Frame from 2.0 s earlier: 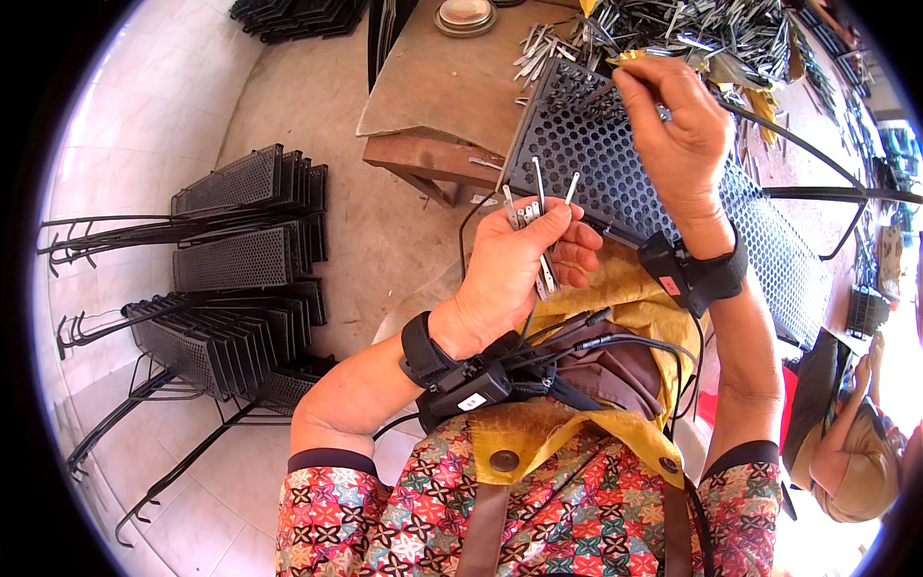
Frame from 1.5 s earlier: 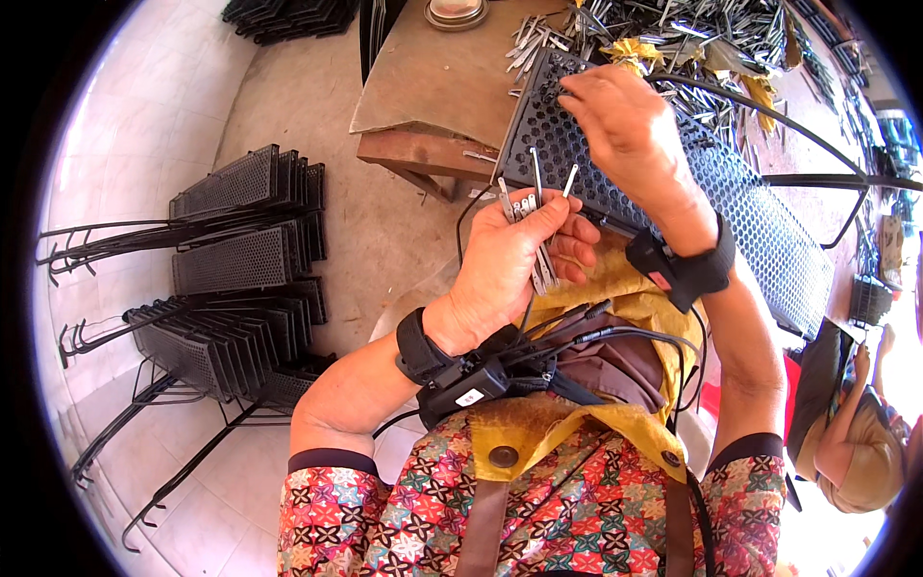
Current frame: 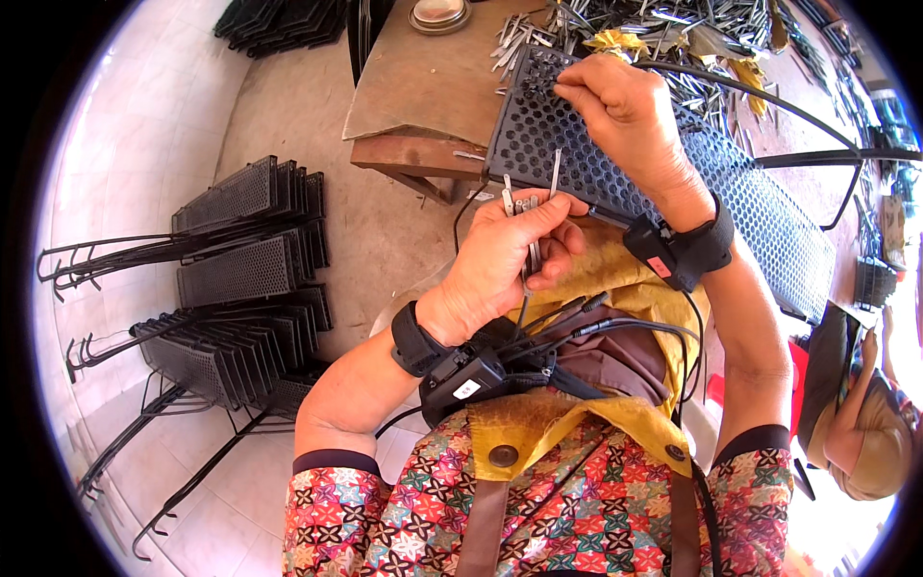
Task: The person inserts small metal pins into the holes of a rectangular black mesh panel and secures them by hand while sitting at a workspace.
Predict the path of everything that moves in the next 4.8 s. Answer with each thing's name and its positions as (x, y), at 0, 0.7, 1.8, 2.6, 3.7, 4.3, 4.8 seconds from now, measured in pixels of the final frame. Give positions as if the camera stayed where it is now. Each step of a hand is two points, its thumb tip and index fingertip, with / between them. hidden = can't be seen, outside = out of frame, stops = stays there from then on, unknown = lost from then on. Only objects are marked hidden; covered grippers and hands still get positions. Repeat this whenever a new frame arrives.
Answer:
small metal pin: (555, 172) (558, 170) (559, 89) hidden hidden hidden hidden
small metal pin: hidden hidden hidden hidden hidden (619, 135) (593, 92)
right hand: (569, 86)/(567, 79) (554, 102)/(571, 83) (584, 106)/(582, 96) (591, 105)/(587, 97) (557, 103)/(578, 96) (645, 104)/(646, 101) (616, 104)/(604, 90)

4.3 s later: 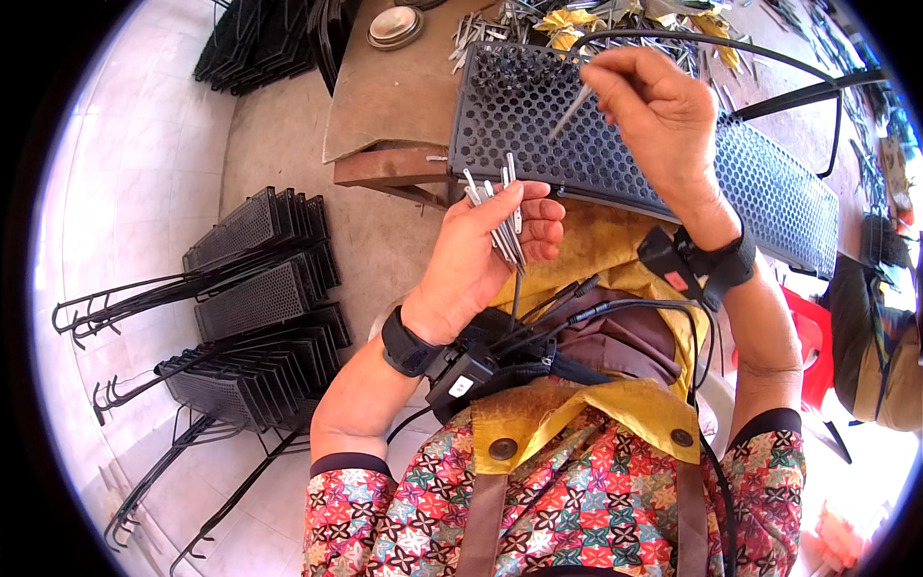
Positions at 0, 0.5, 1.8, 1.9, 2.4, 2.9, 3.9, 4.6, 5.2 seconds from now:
bunch of metal pins: (499, 221) (504, 227) (501, 228) (500, 228) (512, 230) (515, 230) (519, 234) stops
small metal pin: (571, 111) (543, 75) hidden hidden hidden hidden hidden hidden hidden
small metal pin: hidden hidden hidden hidden (543, 185) (575, 60) hidden hidden hidden
small metal pin: hidden hidden hidden hidden hidden hidden hidden (564, 170) (547, 88)
left hand: (516, 183)/(543, 188) (518, 183)/(547, 190) (510, 183)/(540, 186) (512, 185)/(544, 190) (533, 192)/(569, 201) (534, 199)/(565, 205) (543, 203)/(578, 216) (547, 201)/(586, 215) (546, 213)/(568, 209)
right hand: (591, 75)/(592, 72) (569, 82)/(552, 70) (562, 60)/(564, 52) (555, 84)/(541, 73) (551, 157)/(549, 148) (591, 64)/(590, 59) (595, 68)/(596, 59) (575, 131)/(575, 117) (573, 99)/(552, 84)

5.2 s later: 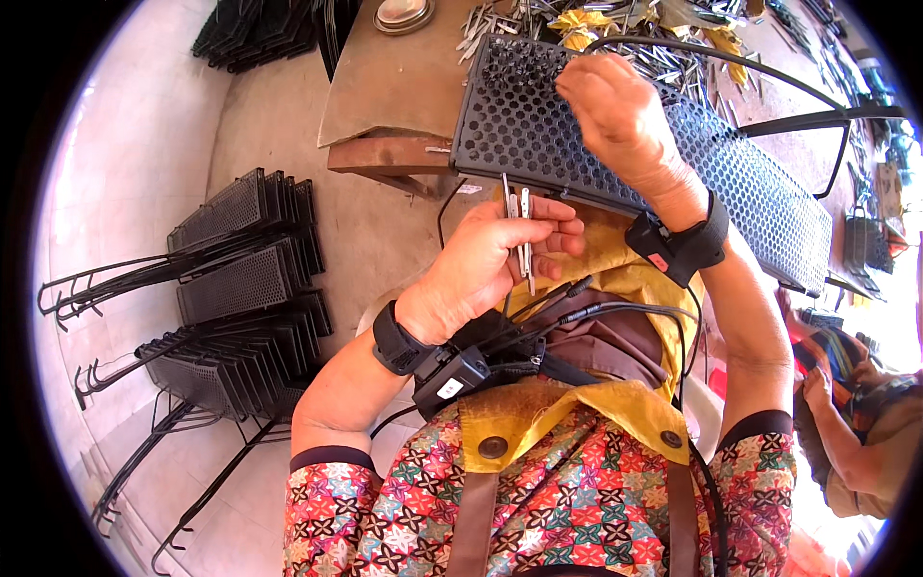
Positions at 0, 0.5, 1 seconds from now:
bunch of metal pins: (519, 234) (536, 254) (519, 224)
small metal pin: hidden (536, 214) (564, 204)
left hand: (547, 213)/(568, 210) (565, 230)/(590, 246) (558, 222)/(580, 231)
right hand: (583, 100)/(564, 83) (565, 206)/(553, 184) (578, 189)/(576, 171)

